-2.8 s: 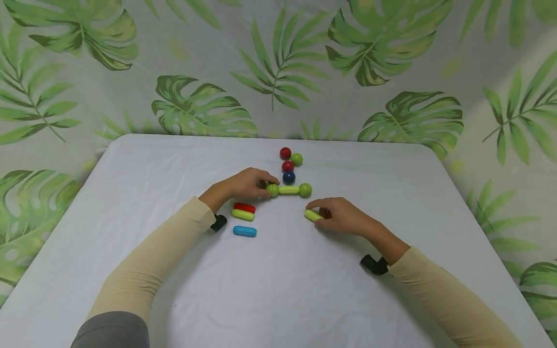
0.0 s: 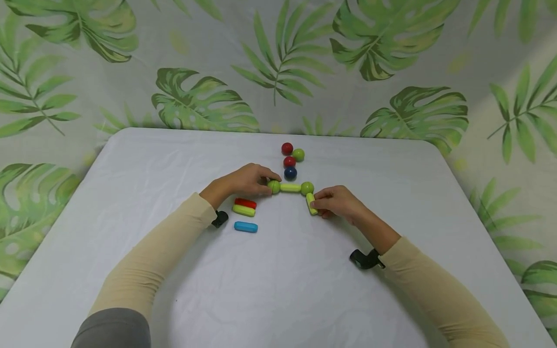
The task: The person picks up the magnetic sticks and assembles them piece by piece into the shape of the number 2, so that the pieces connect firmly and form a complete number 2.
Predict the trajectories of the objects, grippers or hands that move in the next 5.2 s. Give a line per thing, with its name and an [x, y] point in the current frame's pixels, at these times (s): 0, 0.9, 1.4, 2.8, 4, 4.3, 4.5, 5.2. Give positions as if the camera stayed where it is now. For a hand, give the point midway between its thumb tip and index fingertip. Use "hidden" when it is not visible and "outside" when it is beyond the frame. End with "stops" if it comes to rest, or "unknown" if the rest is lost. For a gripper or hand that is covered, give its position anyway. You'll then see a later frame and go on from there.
left hand: [280, 187] [280, 187] [280, 187] [280, 188] [280, 183] [280, 156] [280, 148] [302, 151]
right hand: [315, 202] [316, 204] [315, 205] [324, 183] [308, 189] [308, 190] [312, 190] [315, 193]

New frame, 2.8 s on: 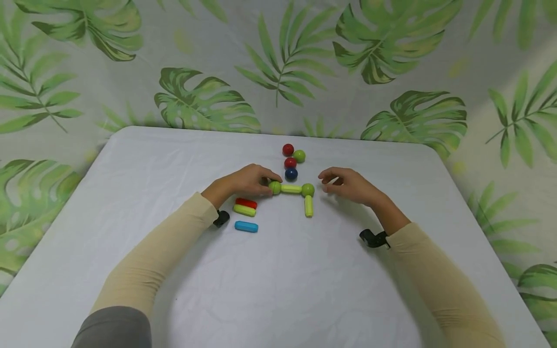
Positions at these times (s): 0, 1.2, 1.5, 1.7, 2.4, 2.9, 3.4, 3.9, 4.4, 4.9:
green magnetic ball: [299, 156] [299, 156] [299, 156] [299, 156] [299, 156] [299, 157] [299, 157] [302, 159] [303, 146] [287, 181]
left hand: [281, 188] [281, 184] [281, 157] [282, 149] [303, 152] [306, 155] [306, 156] [305, 158] [305, 148] [292, 182]
right hand: [325, 184] [309, 190] [309, 191] [312, 191] [316, 193] stops

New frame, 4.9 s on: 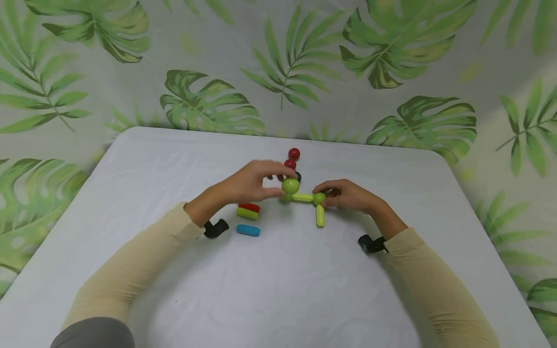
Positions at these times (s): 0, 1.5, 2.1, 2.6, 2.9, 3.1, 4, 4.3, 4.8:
green magnetic ball: [291, 186] [298, 243] [303, 236] [309, 233] [311, 233] [311, 232] [316, 232] stops
left hand: [295, 187] [301, 243] [307, 234] [311, 231] stops

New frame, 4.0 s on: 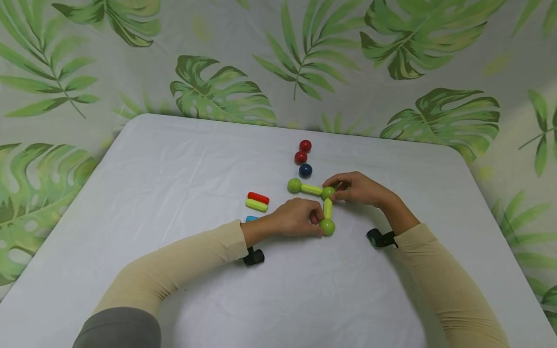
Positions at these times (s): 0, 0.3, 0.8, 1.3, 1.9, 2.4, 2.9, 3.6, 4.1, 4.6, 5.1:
yellow-green magnetic stick: [257, 205] [257, 205] [257, 205] [257, 205] [257, 205] [257, 205] [257, 205] [258, 206] [257, 208] [265, 202] [295, 247]
left hand: [325, 227] [325, 227] [325, 226] [337, 226] [330, 223] [273, 194] [255, 202] [259, 209] [261, 209] [270, 204] [300, 248]

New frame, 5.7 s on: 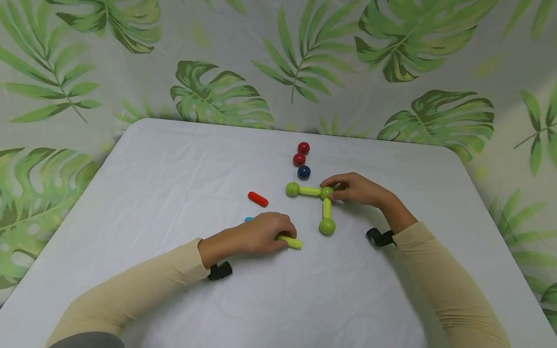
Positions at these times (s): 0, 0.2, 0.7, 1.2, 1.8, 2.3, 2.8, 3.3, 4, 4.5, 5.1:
yellow-green magnetic stick: [291, 242] [286, 232] [290, 226] [296, 223] [300, 223] [303, 223] stops
left hand: [295, 241] [290, 233] [296, 228] [301, 224] [305, 225] [307, 224] [309, 224] [311, 225] [312, 225] [311, 223] [297, 172]

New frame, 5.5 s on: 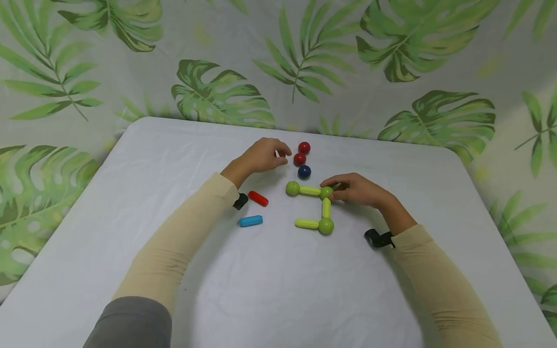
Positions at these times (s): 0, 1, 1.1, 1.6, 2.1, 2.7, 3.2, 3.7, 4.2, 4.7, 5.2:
dark blue magnetic ball: [304, 172] [304, 172] [304, 172] [305, 174] [305, 174] [304, 172] [293, 165] [291, 189] [275, 192] [282, 216] [288, 221]
left hand: [292, 160] [306, 168] [307, 169] [306, 171] [307, 172] [308, 172] [299, 166] [297, 188] [282, 193] [286, 217] [292, 220]

